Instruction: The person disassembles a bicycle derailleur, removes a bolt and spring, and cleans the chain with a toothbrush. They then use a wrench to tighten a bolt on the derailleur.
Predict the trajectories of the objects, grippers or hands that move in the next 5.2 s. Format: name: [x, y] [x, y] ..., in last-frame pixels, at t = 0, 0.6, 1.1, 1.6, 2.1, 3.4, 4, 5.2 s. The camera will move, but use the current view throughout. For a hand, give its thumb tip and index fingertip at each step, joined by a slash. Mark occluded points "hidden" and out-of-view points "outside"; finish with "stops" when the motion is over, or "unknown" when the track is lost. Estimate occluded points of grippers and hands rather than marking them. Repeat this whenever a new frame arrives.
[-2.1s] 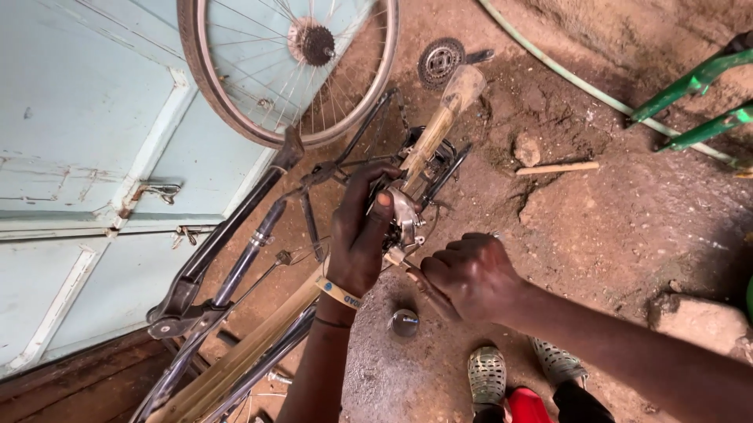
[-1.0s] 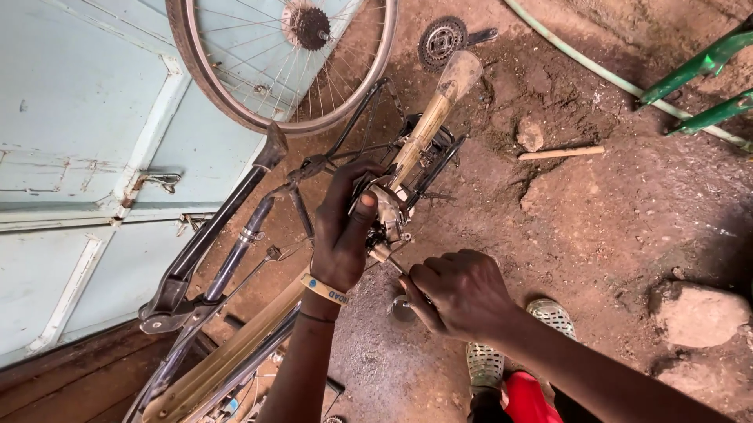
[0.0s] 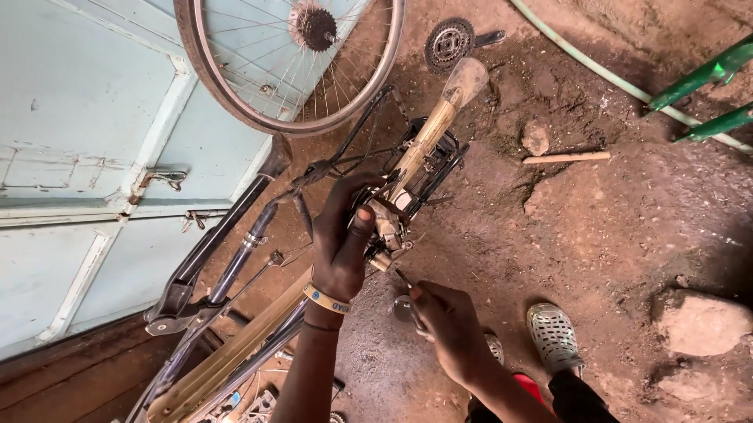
metal hex key multi-tool: [418, 308] [422, 298] [409, 278] [436, 312] [408, 286] [422, 300] [428, 301] [403, 278]
right hand: [413, 297]/[412, 325] [406, 291]/[416, 308] [408, 278]/[434, 298] [423, 286]/[435, 322] [408, 289]/[418, 297] [404, 263]/[423, 300] [418, 296]/[416, 317] [395, 271]/[418, 291]

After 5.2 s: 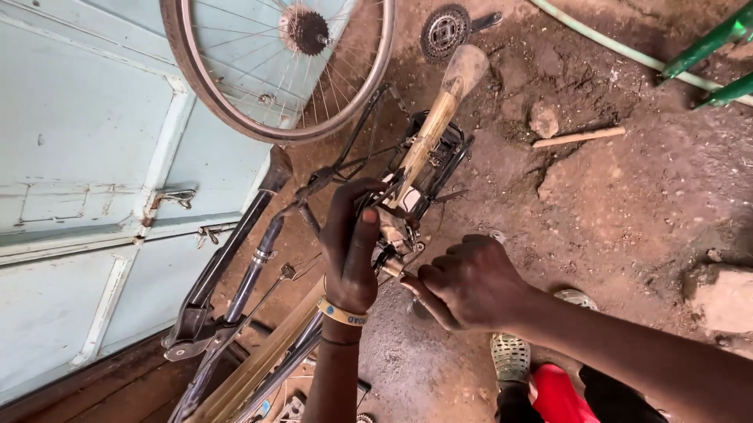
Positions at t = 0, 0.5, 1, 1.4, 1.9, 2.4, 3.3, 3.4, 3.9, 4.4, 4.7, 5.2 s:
metal hex key multi-tool: [418, 283] [445, 316] [434, 311] [424, 288] [442, 311] [437, 317] [430, 294] [443, 304] [435, 309] [426, 289] [423, 286] [432, 299]
left hand: [370, 211]/[383, 187] [379, 216]/[387, 189] [379, 215]/[387, 187] [371, 210]/[386, 180] [371, 221]/[383, 190] [380, 226]/[391, 196] [373, 212]/[386, 183] [376, 217]/[387, 186] [371, 222]/[384, 192] [382, 213]/[391, 184] [379, 212]/[389, 184] [373, 221]/[388, 195]
right hand: [409, 277]/[435, 296] [440, 283]/[447, 326] [420, 305]/[430, 321] [426, 286]/[444, 302] [425, 287]/[443, 319] [442, 300]/[441, 334] [416, 281]/[441, 304] [418, 275]/[446, 311] [431, 301]/[437, 330] [418, 290]/[437, 296] [412, 287]/[435, 293] [421, 270]/[417, 307]

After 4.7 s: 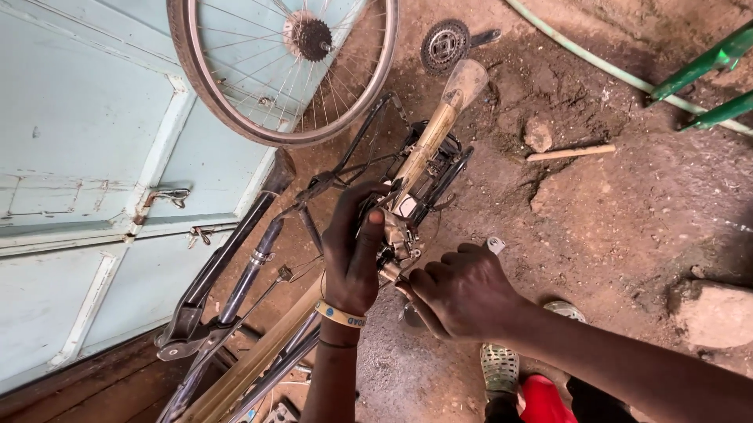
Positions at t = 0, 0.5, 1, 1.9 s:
metal hex key multi-tool: [414, 290] [422, 303] [433, 302] [418, 292]
silver rear derailleur: [398, 237] [391, 239] [387, 259] [395, 252]
left hand: [374, 214]/[385, 187] [369, 222]/[384, 198] [339, 231]/[356, 222] [385, 202]/[388, 201]
right hand: [404, 290]/[426, 298] [413, 274]/[408, 311] [398, 299]/[420, 311] [411, 287]/[413, 283]

